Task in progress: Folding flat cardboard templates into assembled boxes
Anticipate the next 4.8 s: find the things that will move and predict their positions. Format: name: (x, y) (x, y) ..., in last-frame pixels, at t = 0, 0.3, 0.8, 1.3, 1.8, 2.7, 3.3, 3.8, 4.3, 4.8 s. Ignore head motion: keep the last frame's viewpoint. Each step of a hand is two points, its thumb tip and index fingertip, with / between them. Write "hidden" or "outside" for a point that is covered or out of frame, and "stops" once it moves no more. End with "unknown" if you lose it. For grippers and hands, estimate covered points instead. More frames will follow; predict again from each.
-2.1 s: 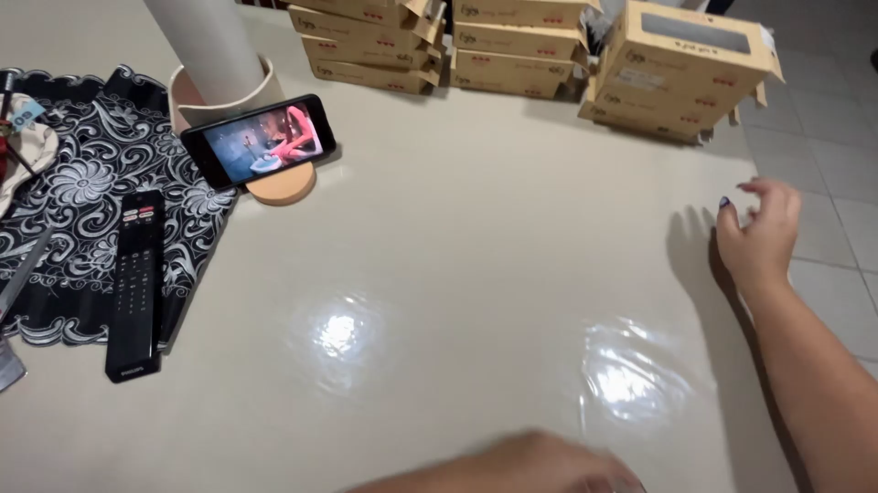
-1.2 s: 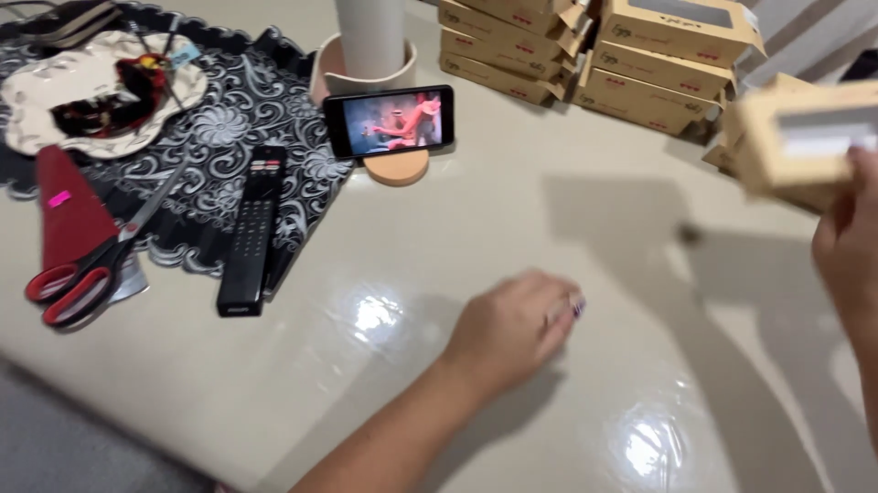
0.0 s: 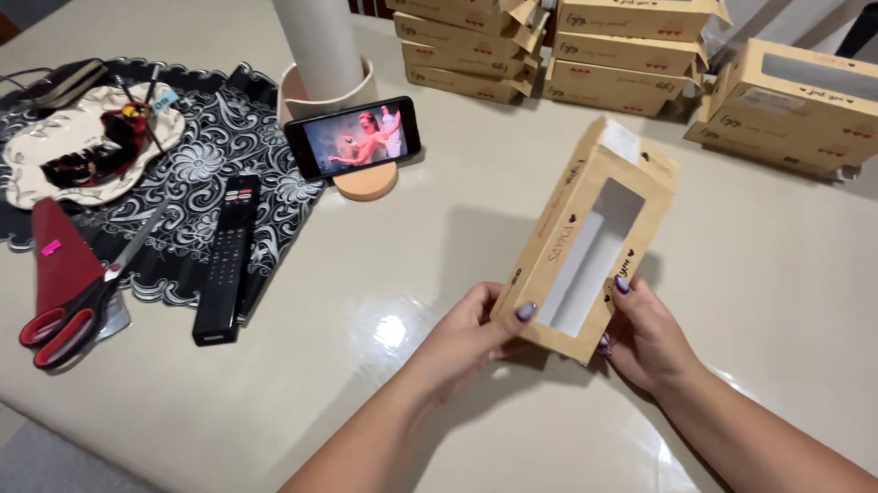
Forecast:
kraft cardboard window box: (590, 246) (587, 250) (586, 248) (591, 243) (595, 242) (577, 256) (592, 242) (597, 246) (560, 286) (545, 293)
left hand: (524, 304)/(523, 296) (533, 343)/(517, 301) (512, 337)/(503, 262) (508, 330)/(494, 265) (517, 340)/(503, 258) (522, 337)/(501, 288) (511, 321)/(510, 302) (557, 386)/(540, 381) (511, 307)/(503, 281) (499, 304)/(486, 284)
right hand: (614, 286)/(599, 270) (610, 289)/(605, 279) (601, 291)/(588, 276) (615, 293)/(596, 278) (636, 280)/(603, 264) (627, 271)/(587, 259) (627, 277)/(600, 278) (616, 281)/(602, 287) (593, 310)/(573, 304) (584, 313)/(568, 323)

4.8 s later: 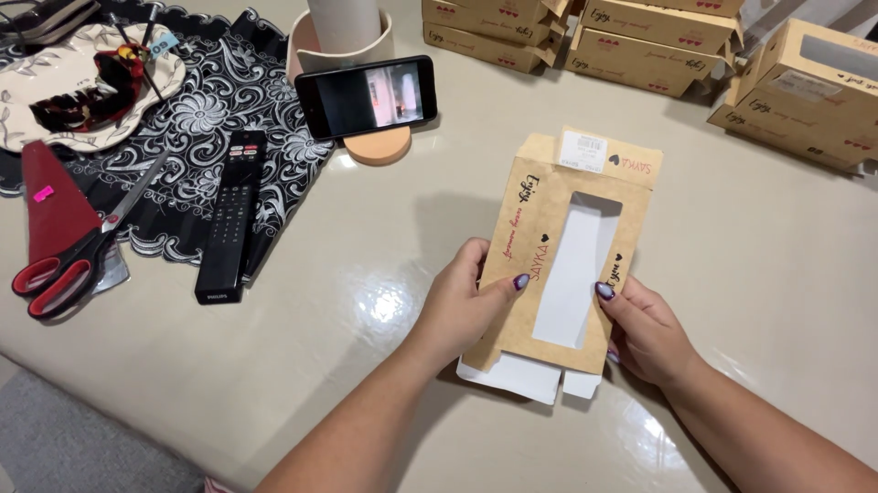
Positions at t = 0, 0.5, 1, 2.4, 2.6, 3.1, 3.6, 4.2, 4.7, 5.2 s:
kraft cardboard window box: (567, 268) (561, 286) (549, 291) (555, 290) (552, 297) (550, 274) (555, 340) (550, 302) (548, 245) (566, 269)
left hand: (520, 277)/(506, 256) (532, 264)/(532, 250) (535, 273)/(537, 303) (533, 270)/(530, 260) (544, 284)/(545, 301) (525, 251)/(529, 278) (539, 286)/(532, 316) (523, 270)/(523, 288) (533, 284)/(522, 299) (550, 294)/(536, 314)
right hand: (603, 291)/(585, 301) (596, 308)/(585, 292) (589, 294)/(586, 282) (596, 306)/(585, 284) (586, 303)/(589, 291) (580, 331)/(580, 336) (608, 276)/(597, 309) (571, 310)/(574, 319) (578, 304)/(579, 305) (603, 266)/(591, 276)

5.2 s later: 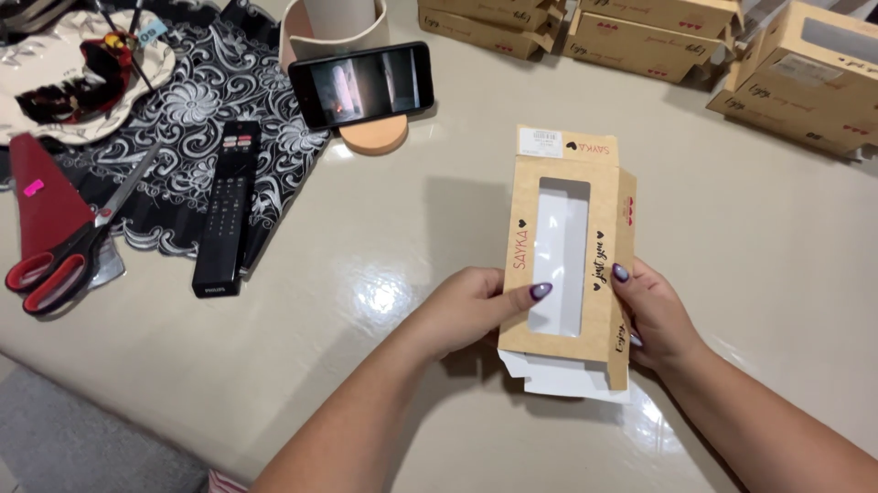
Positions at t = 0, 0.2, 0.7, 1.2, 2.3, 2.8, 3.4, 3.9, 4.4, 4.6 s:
kraft cardboard window box: (567, 262) (589, 258) (843, 312) (851, 307) (851, 307) (826, 301) (862, 324) stops
kraft window box with handwritten label: (820, 55) (820, 55) (820, 55) (874, 58) (655, 302) (639, 235) (596, 303) (604, 338) (599, 338) (598, 333)
left hand: (550, 287)/(535, 307) (518, 256)/(522, 261) (520, 274)/(534, 268) (515, 268)/(523, 264) (573, 338)/(583, 260) (518, 291)/(532, 240) (493, 321)/(501, 282) (514, 344)/(565, 297) (523, 369)/(516, 281) (521, 350)/(514, 318)
right hand: (603, 258)/(591, 268) (619, 265)/(613, 261) (872, 320)/(868, 320) (873, 143)/outside (745, 329)/(730, 279) (767, 342)/(802, 293) (654, 363)/(671, 311) (632, 359)/(616, 321) (622, 367)/(631, 322) (633, 372)/(639, 328)

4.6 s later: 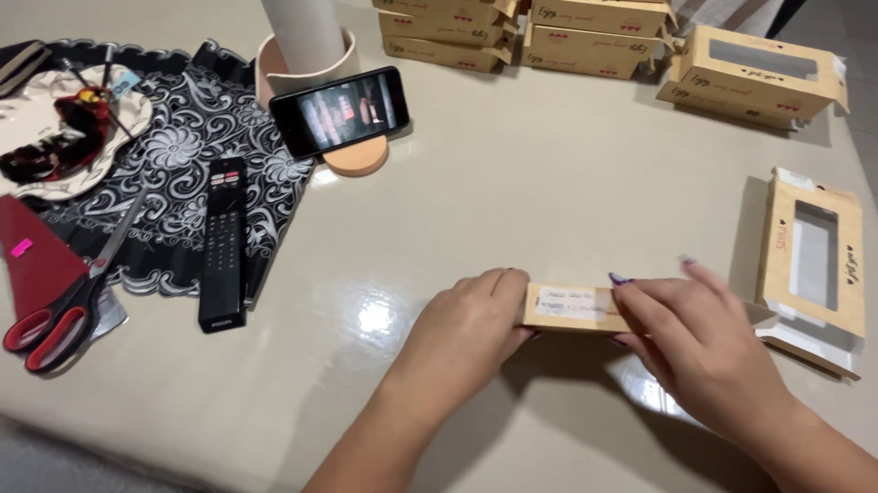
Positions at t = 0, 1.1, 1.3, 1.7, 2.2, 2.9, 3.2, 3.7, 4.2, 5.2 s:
kraft window box with handwritten label: (590, 307) (631, 231) (634, 231) (629, 243) (630, 239) (646, 252) (645, 247) (631, 258) (623, 256) (645, 232)
left hand: (524, 331)/(514, 302) (531, 277)/(511, 225) (527, 277)/(523, 246) (524, 281)/(512, 247) (508, 275)/(520, 238) (505, 298)/(530, 274) (525, 311)/(545, 254) (520, 311)/(555, 255) (554, 303)/(547, 274) (577, 322)/(531, 336)
right hand: (625, 333)/(624, 292) (633, 276)/(632, 281) (628, 279)/(632, 282) (617, 293)/(613, 297) (621, 286)/(621, 291) (652, 271)/(614, 246) (659, 261)/(616, 237) (665, 257)/(615, 235) (653, 259)/(610, 239) (664, 254)/(634, 244)

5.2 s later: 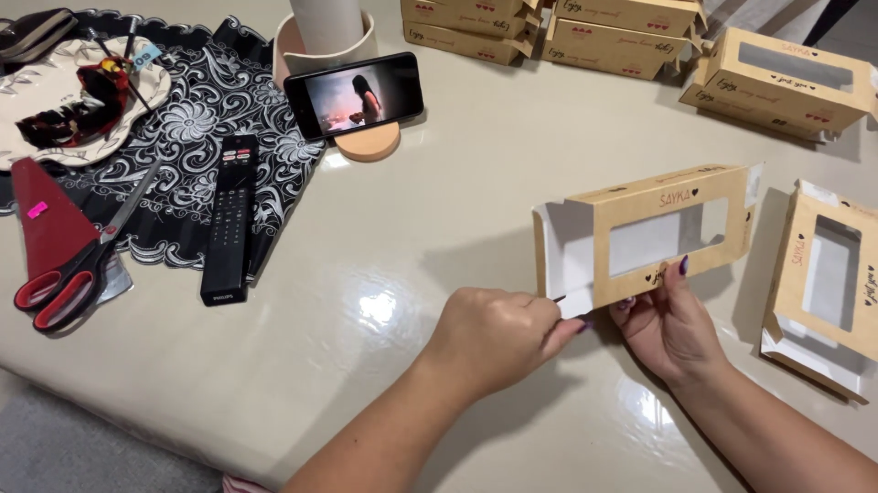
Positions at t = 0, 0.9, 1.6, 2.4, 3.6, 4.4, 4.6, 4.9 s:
kraft window box with handwritten label: (656, 237) (661, 244) (635, 269) (577, 295) (555, 327) (564, 279) (565, 292) (556, 321)
left hand: (578, 323)/(529, 334) (539, 286)/(514, 300) (536, 321)/(539, 326) (546, 305)/(554, 298) (518, 250)/(524, 269) (543, 271)/(531, 294) (538, 283)/(524, 303) (535, 267)/(527, 296)
right hand: (674, 262)/(644, 249) (685, 267)/(645, 240) (668, 286)/(624, 263) (610, 315)/(601, 276) (601, 332)/(577, 318) (575, 327)/(577, 308) (594, 322)/(588, 311) (583, 317)/(576, 315)

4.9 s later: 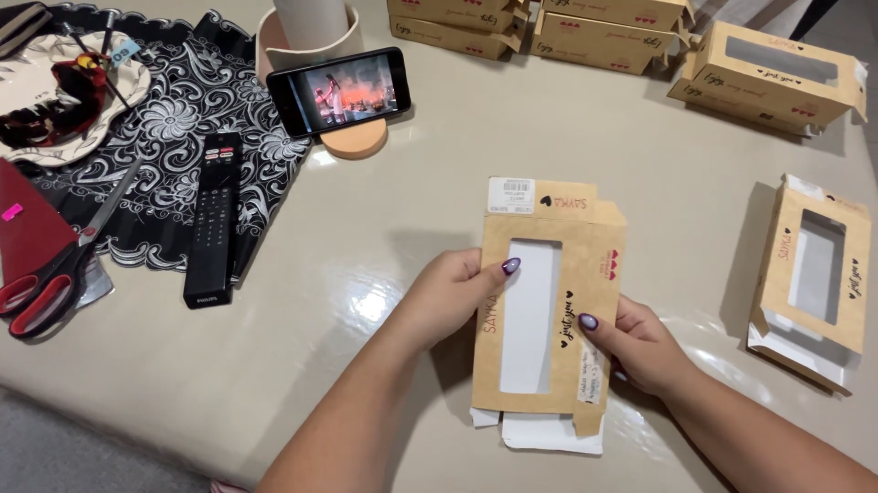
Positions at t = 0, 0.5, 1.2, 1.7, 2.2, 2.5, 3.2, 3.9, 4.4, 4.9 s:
kraft window box with handwritten label: (545, 318) (780, 228) (779, 270) (790, 268) (820, 260) (848, 263) (861, 264) stops
kraft cardboard window box: (774, 71) (774, 71) (774, 71) (774, 71) (774, 71) (774, 71) (778, 65) (740, 91) (522, 297) (578, 342)
left hand: (523, 265)/(515, 294) (509, 248)/(528, 261) (523, 268)/(535, 269) (517, 275)/(534, 273) (525, 282)/(537, 278) (522, 281)/(536, 276) (500, 274)/(503, 260) (494, 249)/(506, 243) (489, 242)/(461, 183) (555, 309)/(550, 217)
right hand: (571, 314)/(565, 312) (853, 230)/(854, 224) (837, 270)/(871, 258) (777, 263)/(800, 283) (770, 271)/(839, 236) (787, 234)/(856, 191) (724, 96)/(734, 44) (726, 133)/(726, 92) (612, 342)/(611, 291) (606, 410)/(590, 362)

